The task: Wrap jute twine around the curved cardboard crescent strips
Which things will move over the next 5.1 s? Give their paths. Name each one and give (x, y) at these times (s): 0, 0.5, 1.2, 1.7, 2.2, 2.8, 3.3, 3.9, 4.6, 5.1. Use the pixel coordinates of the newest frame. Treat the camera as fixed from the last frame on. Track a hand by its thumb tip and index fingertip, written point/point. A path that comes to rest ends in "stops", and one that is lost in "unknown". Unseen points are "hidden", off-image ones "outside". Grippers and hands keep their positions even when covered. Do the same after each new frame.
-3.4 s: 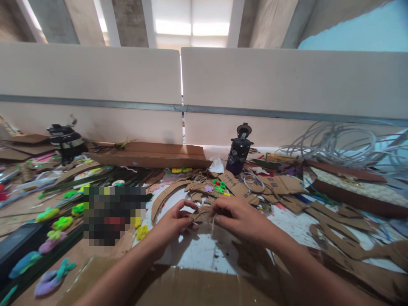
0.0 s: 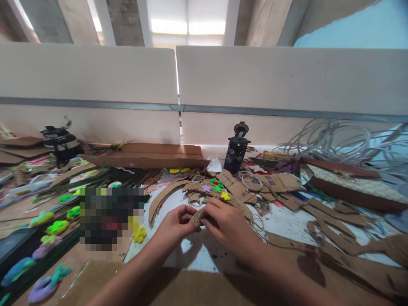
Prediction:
jute twine strand: (258, 221) (258, 220) (258, 220) (257, 220) (206, 210) (205, 209) (205, 211) (205, 210) (204, 213) (205, 215)
left hand: (207, 224)/(199, 217) (205, 221)/(196, 216) (203, 223)/(196, 216) (205, 221)/(202, 221) (199, 219)/(194, 220) (198, 216)/(194, 217) (200, 217)/(196, 217) (199, 217)/(194, 224) (204, 219)/(198, 223) (200, 221)/(194, 227)
right hand: (205, 220)/(202, 222) (210, 215)/(209, 218) (213, 213)/(211, 205) (209, 217)/(203, 212) (213, 209)/(210, 210) (213, 211)/(211, 214) (213, 212)/(211, 214) (213, 212)/(210, 211) (210, 214)/(209, 217) (215, 213)/(211, 214)

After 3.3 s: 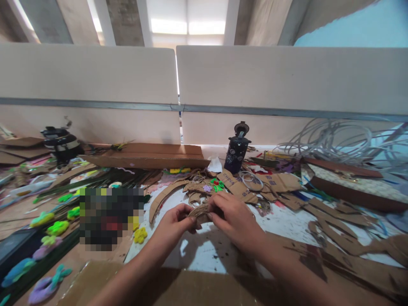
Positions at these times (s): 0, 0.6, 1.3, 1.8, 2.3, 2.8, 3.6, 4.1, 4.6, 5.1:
left hand: (201, 218)/(196, 218) (200, 218)/(195, 225) (204, 219)/(199, 224) (201, 221)/(195, 228) (199, 216)/(190, 224) (194, 210)/(185, 218) (202, 218)/(196, 227) (201, 221)/(197, 228) (204, 223)/(201, 228) (198, 213)/(188, 227)
right hand: (214, 213)/(212, 215) (214, 212)/(211, 211) (211, 214)/(210, 217) (215, 213)/(212, 214) (217, 211)/(214, 214) (222, 210)/(220, 213) (210, 218)/(206, 209) (212, 221)/(206, 213) (211, 225)/(205, 217) (215, 219)/(208, 212)

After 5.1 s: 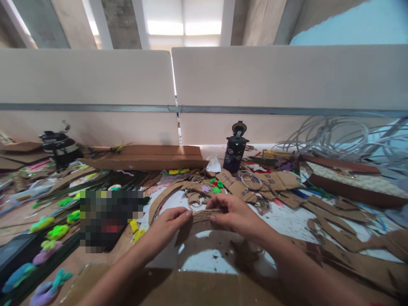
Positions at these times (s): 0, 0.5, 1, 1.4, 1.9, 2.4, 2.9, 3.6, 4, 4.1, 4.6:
jute twine strand: (207, 214) (208, 213) (209, 214) (207, 220) (206, 217) (203, 216) (201, 218) (200, 219) (200, 220) (200, 220) (205, 217)
left hand: (196, 213)/(187, 228) (201, 222)/(197, 227) (201, 220)/(197, 224) (202, 231)/(202, 231) (203, 223)/(198, 226) (202, 222)/(197, 226) (202, 225)/(199, 227) (202, 225)/(198, 228) (203, 227)/(200, 229) (203, 226)/(201, 230) (201, 226)/(196, 229)
right hand: (214, 219)/(207, 212) (214, 219)/(208, 213) (216, 222)/(207, 211) (210, 229)/(203, 220) (214, 217)/(209, 216) (210, 216)/(207, 221) (210, 220)/(207, 222) (209, 224)/(207, 223) (211, 224)/(208, 224) (211, 224)/(208, 225) (214, 222)/(206, 213)

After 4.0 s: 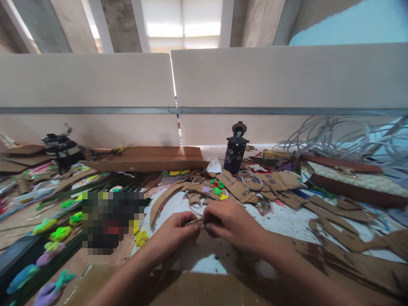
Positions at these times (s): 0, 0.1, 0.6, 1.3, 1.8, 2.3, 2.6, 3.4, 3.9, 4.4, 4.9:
jute twine strand: (201, 221) (201, 221) (206, 218) (206, 218) (207, 218) (216, 209) (228, 212) (209, 218) (208, 217) (208, 218) (205, 220)
left hand: (204, 227)/(201, 230) (204, 227)/(202, 231) (202, 227)/(197, 230) (206, 227)/(203, 230) (207, 228)/(200, 232) (201, 224)/(191, 230) (199, 220)/(189, 227) (207, 229)/(203, 231) (206, 227)/(204, 230) (208, 227)/(202, 231) (205, 222)/(198, 233)
right hand: (211, 225)/(209, 225) (212, 225)/(208, 226) (214, 223)/(207, 213) (214, 222)/(205, 214) (212, 213)/(210, 214) (225, 210)/(224, 209) (228, 204)/(226, 203) (211, 225)/(206, 219) (213, 224)/(206, 215) (208, 225)/(206, 218) (205, 223)/(209, 223)

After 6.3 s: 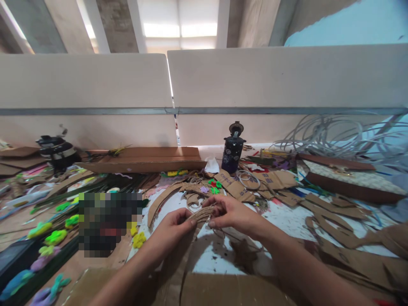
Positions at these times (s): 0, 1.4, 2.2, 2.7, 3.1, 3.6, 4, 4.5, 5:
curved cardboard crescent strip: (196, 219) (196, 223) (196, 223) (196, 223) (196, 222) (196, 221) (197, 223) (201, 220) (228, 257)
jute twine strand: (214, 224) (218, 230) (217, 232) (217, 233) (217, 231) (219, 226) (220, 229) (224, 232) (254, 277)
left hand: (202, 220)/(193, 226) (206, 224)/(201, 232) (207, 222)/(203, 230) (206, 224)/(202, 229) (204, 221)/(201, 230) (201, 224)/(202, 228) (205, 222)/(203, 229) (219, 223)/(212, 227) (261, 267)/(241, 264)
right hand: (210, 227)/(204, 209) (207, 222)/(207, 219) (206, 216)/(206, 218) (204, 222)/(207, 222) (202, 220)/(206, 222) (206, 217)/(208, 217) (202, 219)/(206, 223) (206, 217)/(212, 221) (237, 248)/(239, 250)

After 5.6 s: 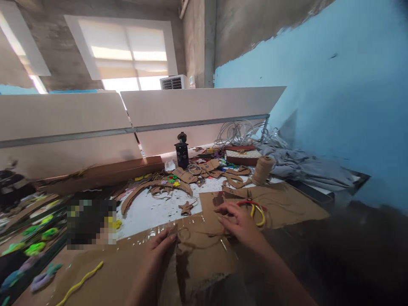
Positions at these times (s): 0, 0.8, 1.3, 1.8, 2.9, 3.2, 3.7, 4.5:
curved cardboard crescent strip: (171, 242) (170, 244) (170, 245) (169, 245) (193, 263) (199, 262) (204, 261) (205, 262)
jute twine strand: (207, 238) (210, 235) (211, 234) (210, 233) (219, 237) (221, 235) (223, 232) (224, 230)
red and yellow scissors: (252, 207) (252, 207) (247, 206) (263, 222) (234, 284) (231, 282) (228, 282) (227, 281)
right hand: (220, 216)/(216, 213) (285, 218)/(281, 214) (249, 213)/(251, 206) (278, 240)/(270, 215) outside/(222, 278) outside/(216, 272) (225, 304)/(212, 271) (222, 303)/(213, 272)

